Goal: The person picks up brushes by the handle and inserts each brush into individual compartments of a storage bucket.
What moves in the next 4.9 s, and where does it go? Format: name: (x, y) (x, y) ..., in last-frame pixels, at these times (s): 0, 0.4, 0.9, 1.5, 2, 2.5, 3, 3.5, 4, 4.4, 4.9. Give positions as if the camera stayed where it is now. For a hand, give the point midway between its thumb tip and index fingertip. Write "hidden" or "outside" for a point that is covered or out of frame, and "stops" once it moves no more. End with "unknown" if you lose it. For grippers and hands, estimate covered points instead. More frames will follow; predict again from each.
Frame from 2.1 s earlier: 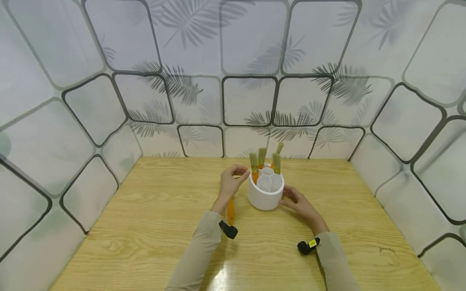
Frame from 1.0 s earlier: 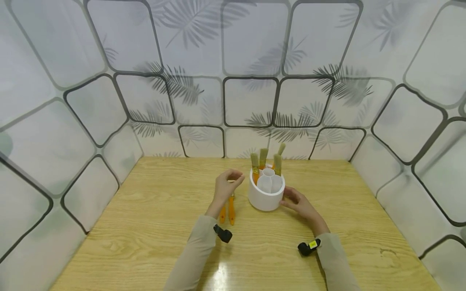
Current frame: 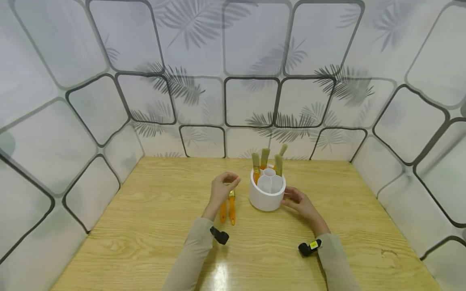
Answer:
left hand: (239, 178) (236, 180) (232, 181) (228, 186) (227, 188) (226, 189) (226, 191) (226, 192) stops

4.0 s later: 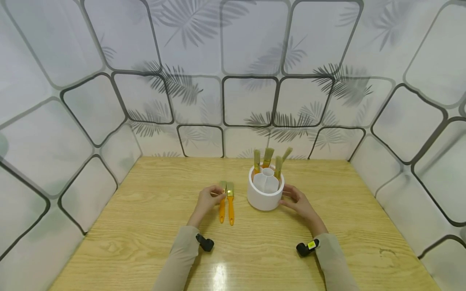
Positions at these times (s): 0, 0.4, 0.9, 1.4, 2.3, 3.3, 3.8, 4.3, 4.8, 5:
left hand: (225, 194) (225, 194) (224, 195) (224, 197) (224, 199) (223, 202) stops

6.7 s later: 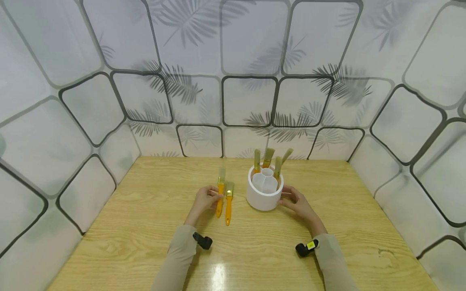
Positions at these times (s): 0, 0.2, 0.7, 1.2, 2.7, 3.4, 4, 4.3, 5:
orange-handled paintbrush: (221, 192) (220, 191) (221, 189) (224, 187) (235, 175) (238, 170) (242, 164) (244, 162) (248, 159)
left hand: (221, 193) (221, 193) (222, 192) (224, 190) (235, 179) (239, 174) (243, 170) (245, 167) (248, 165)

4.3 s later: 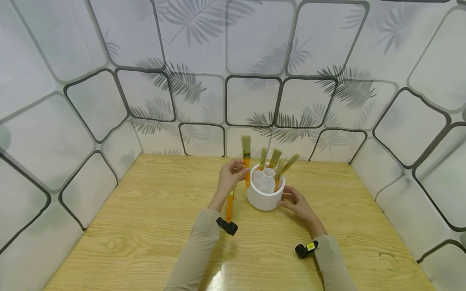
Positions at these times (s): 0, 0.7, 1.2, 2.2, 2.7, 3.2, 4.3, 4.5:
orange-handled paintbrush: (247, 162) (251, 159) (254, 160) (258, 164) (259, 165) (257, 174) (253, 171) (253, 171)
left hand: (247, 167) (251, 165) (254, 165) (257, 168) (258, 169) (256, 170) (250, 171) (249, 172)

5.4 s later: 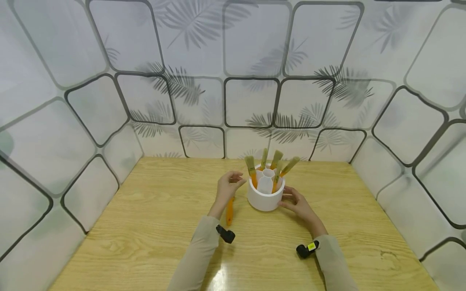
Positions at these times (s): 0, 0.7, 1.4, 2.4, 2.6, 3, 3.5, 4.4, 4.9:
left hand: (244, 177) (242, 180) (238, 183) (235, 186) (235, 187) (233, 191) (232, 196) (231, 201) (231, 203)

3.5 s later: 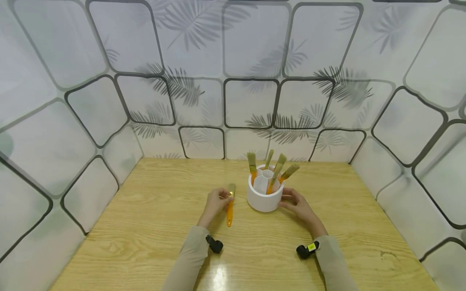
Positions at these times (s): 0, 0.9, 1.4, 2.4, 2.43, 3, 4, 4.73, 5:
orange-handled paintbrush: (231, 205) (230, 204) (231, 204) (230, 203) (230, 203) (229, 201) (229, 195) (232, 191) (232, 191)
left hand: (232, 197) (231, 202) (231, 204) (230, 207) (230, 207) (230, 203) (230, 194) stops

